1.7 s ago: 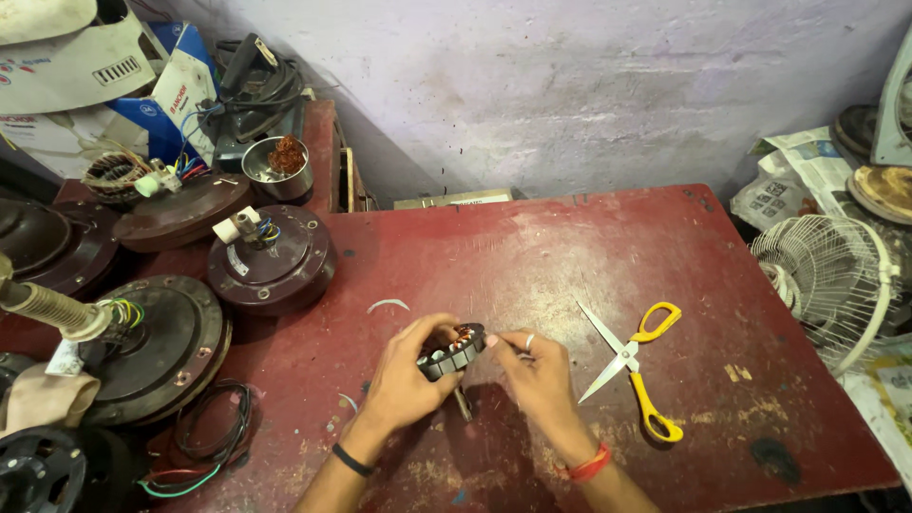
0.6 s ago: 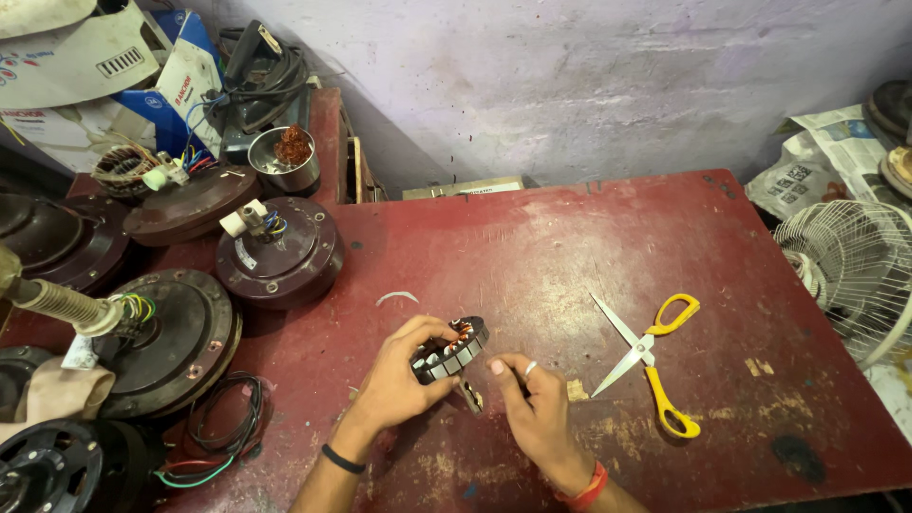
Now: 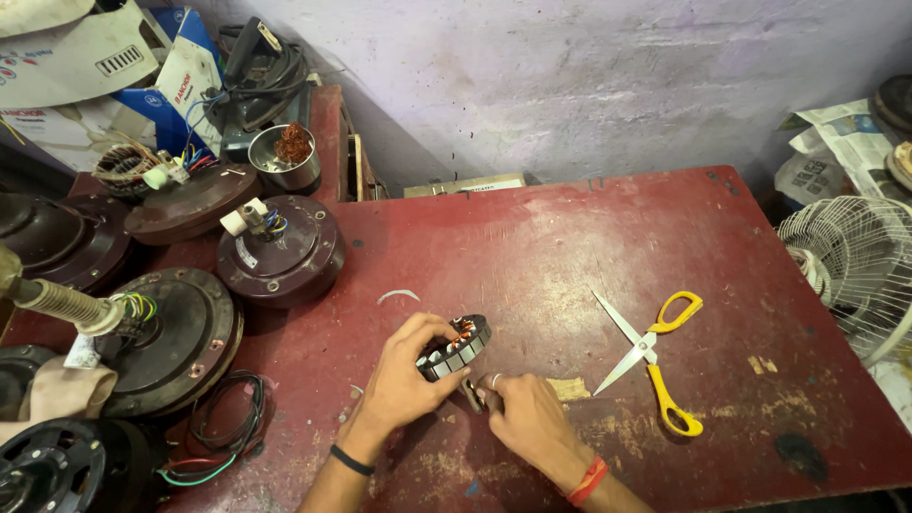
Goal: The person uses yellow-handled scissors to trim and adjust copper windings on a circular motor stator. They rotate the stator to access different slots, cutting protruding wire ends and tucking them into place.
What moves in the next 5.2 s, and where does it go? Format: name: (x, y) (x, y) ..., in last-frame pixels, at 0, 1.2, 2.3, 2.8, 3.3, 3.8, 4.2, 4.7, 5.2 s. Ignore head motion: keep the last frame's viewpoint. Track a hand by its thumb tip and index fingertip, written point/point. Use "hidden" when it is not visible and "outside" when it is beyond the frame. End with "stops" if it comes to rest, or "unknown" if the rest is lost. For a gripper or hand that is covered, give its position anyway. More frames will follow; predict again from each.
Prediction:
left hand: (464, 372)/(454, 337) (466, 370)/(459, 342) (459, 375)/(440, 345) (464, 372)/(460, 339) (461, 375)/(446, 343) (464, 375)/(455, 345) (444, 375)/(452, 346) (451, 369)/(450, 337) (451, 369)/(455, 343)
right hand: (494, 399)/(483, 391) (477, 338)/(469, 325) (485, 362)/(484, 360) (481, 362)/(481, 364) (477, 384)/(474, 381) (481, 444)/(481, 444) (471, 438)/(475, 439) (472, 338)/(474, 343) (481, 342)/(478, 335)

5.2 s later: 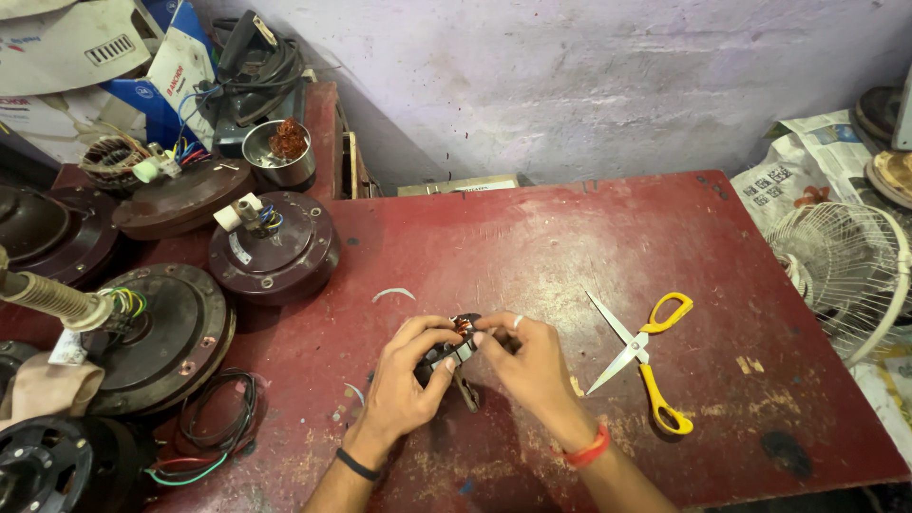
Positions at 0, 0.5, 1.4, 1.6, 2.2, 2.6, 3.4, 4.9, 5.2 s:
left hand: (450, 362)/(454, 337) (448, 359)/(457, 327) (438, 336)/(444, 325) (447, 339)/(456, 331) (443, 344)/(454, 332) (468, 373)/(453, 340) (446, 373)/(457, 334) (443, 352)/(448, 332) (434, 363)/(451, 336)
right hand: (479, 336)/(476, 330) (486, 342)/(481, 336) (489, 414)/(480, 412) (474, 408)/(474, 404) (464, 372)/(460, 374) (447, 435)/(445, 439) (470, 359)/(467, 346) (482, 359)/(481, 355) (478, 356)/(479, 354)

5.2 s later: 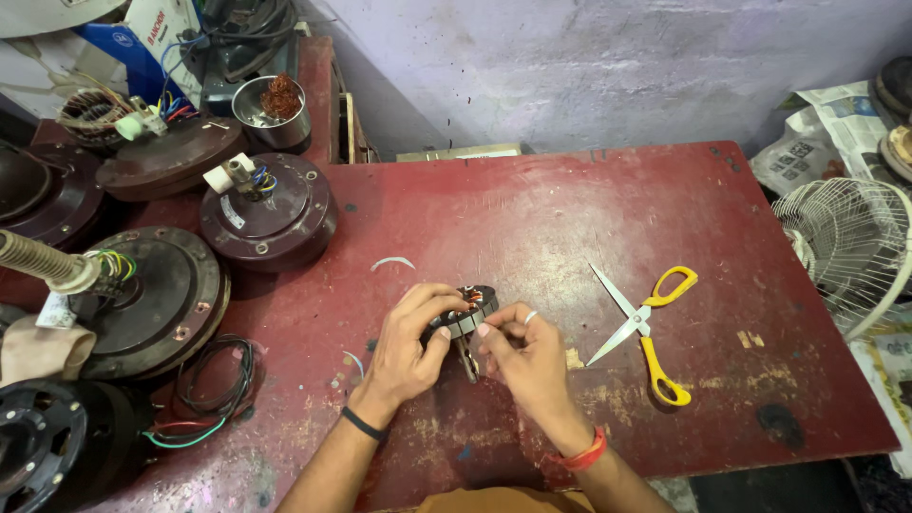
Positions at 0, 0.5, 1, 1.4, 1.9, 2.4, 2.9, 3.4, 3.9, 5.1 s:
left hand: (441, 334)/(459, 308) (443, 320)/(452, 306) (454, 336)/(458, 315) (452, 331)/(475, 312) (458, 328)/(476, 312) (453, 328)/(473, 311) (448, 340)/(476, 330) (459, 324)/(467, 304) (452, 326)/(467, 309) (438, 312)/(446, 302)
right hand: (484, 328)/(485, 327) (488, 335)/(488, 332) (477, 389)/(475, 387) (473, 437)/(471, 436) (484, 441)/(484, 436) (517, 445)/(522, 407) (467, 400)/(457, 393) (475, 319)/(468, 299) (480, 300)/(487, 295) (480, 377)/(475, 377)

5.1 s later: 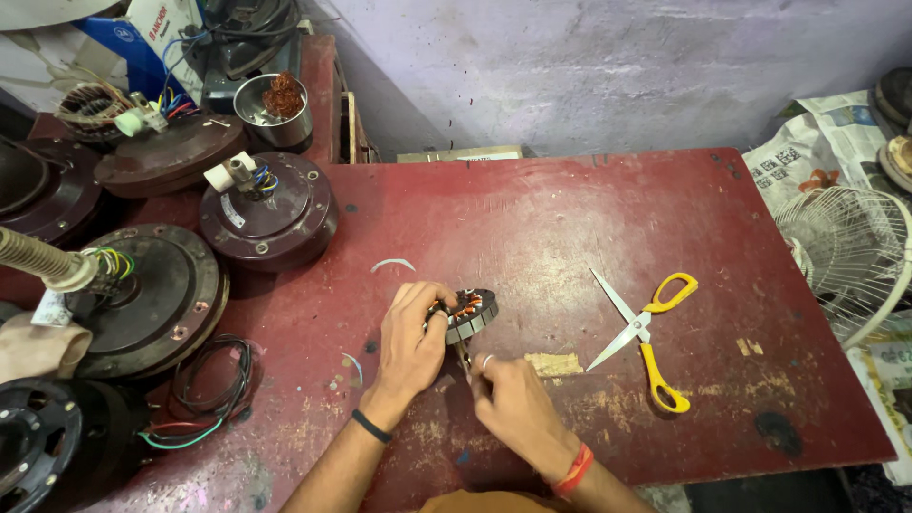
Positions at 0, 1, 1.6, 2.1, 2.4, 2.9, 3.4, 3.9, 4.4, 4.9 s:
left hand: (438, 314)/(447, 304) (450, 302)/(460, 297) (437, 319)/(467, 304) (463, 331)/(466, 305) (461, 340)/(470, 304) (456, 338)/(459, 306) (460, 345)/(471, 307) (455, 348)/(482, 327) (464, 347)/(465, 318) (452, 339)/(465, 306)
right hand: (480, 379)/(474, 379) (498, 302)/(498, 302) (505, 281)/(504, 284) (498, 346)/(499, 346) (495, 344)/(495, 348) (491, 404)/(483, 403) (481, 362)/(479, 353) (473, 371)/(474, 374) (482, 313)/(477, 303) (483, 304)/(476, 298)

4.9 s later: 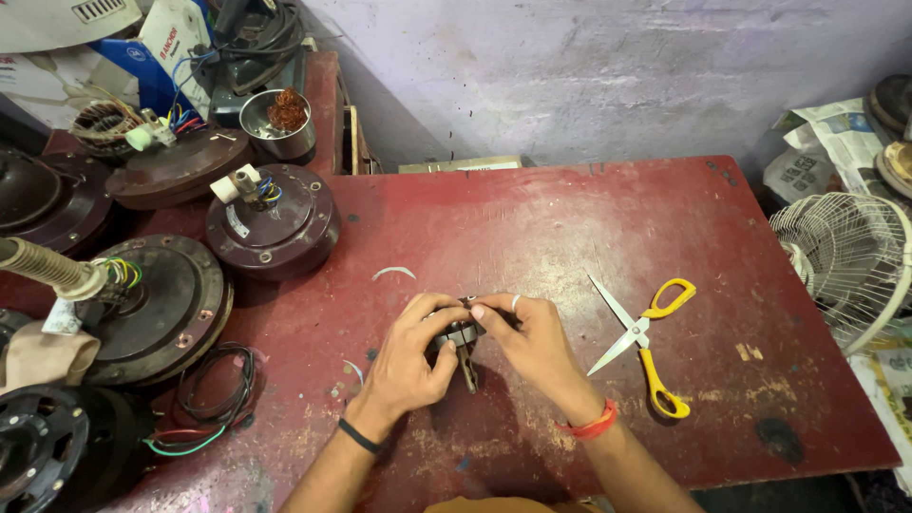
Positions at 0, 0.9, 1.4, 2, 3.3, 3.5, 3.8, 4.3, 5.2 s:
motor stator with copper windings: (457, 328) (466, 325) (476, 323) (470, 327) (496, 341) (496, 343) (486, 332) (487, 283) (502, 312)
left hand: (449, 346)/(463, 313) (446, 325)/(455, 318) (472, 342)/(478, 313) (472, 342)/(480, 316) (480, 360)/(480, 326) (482, 362)/(481, 331) (489, 352)/(468, 322) (480, 283)/(476, 273) (501, 326)/(500, 302)
right hand: (480, 311)/(474, 306) (496, 400)/(481, 394) (500, 376)/(503, 369) (490, 345)/(491, 323) (509, 334)/(506, 330) (509, 336)/(504, 333) (517, 336)/(514, 315) (515, 267)/(514, 251) (520, 345)/(525, 335)

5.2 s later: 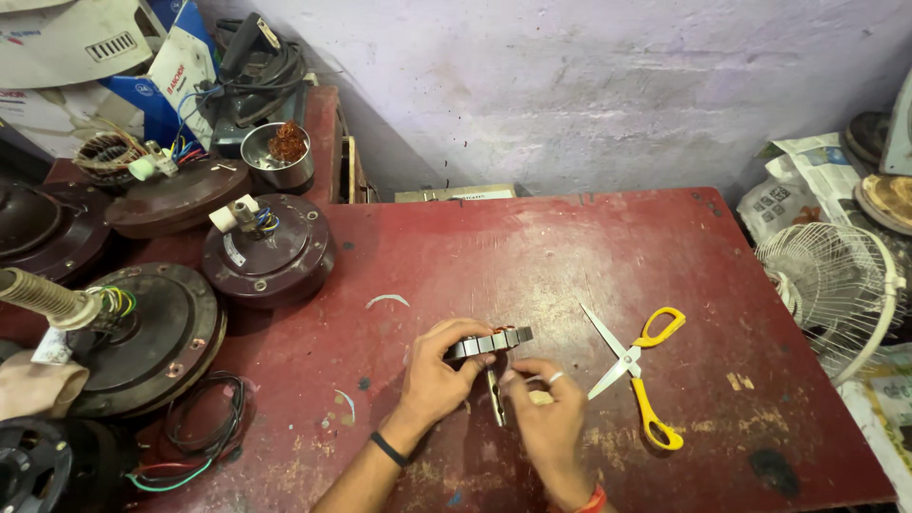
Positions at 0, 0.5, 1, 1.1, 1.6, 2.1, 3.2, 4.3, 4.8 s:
motor stator with copper windings: (490, 342) (488, 327) (489, 322) (489, 319) (489, 317) (502, 360) (491, 369) (496, 359) (498, 358)
left hand: (490, 356)/(488, 332) (492, 333)/(482, 311) (491, 326)/(481, 310) (492, 324)/(481, 307) (491, 325)/(484, 310) (497, 378)/(510, 352) (486, 384)/(502, 356) (473, 358)/(486, 347) (467, 391)/(483, 391)
right hand: (510, 375)/(514, 364) (484, 422)/(487, 414) (521, 418)/(521, 410) (512, 410)/(513, 399) (589, 459)/(583, 446) (508, 387)/(518, 381) (514, 347)/(515, 340) (516, 439)/(504, 431) (508, 399)/(507, 388)

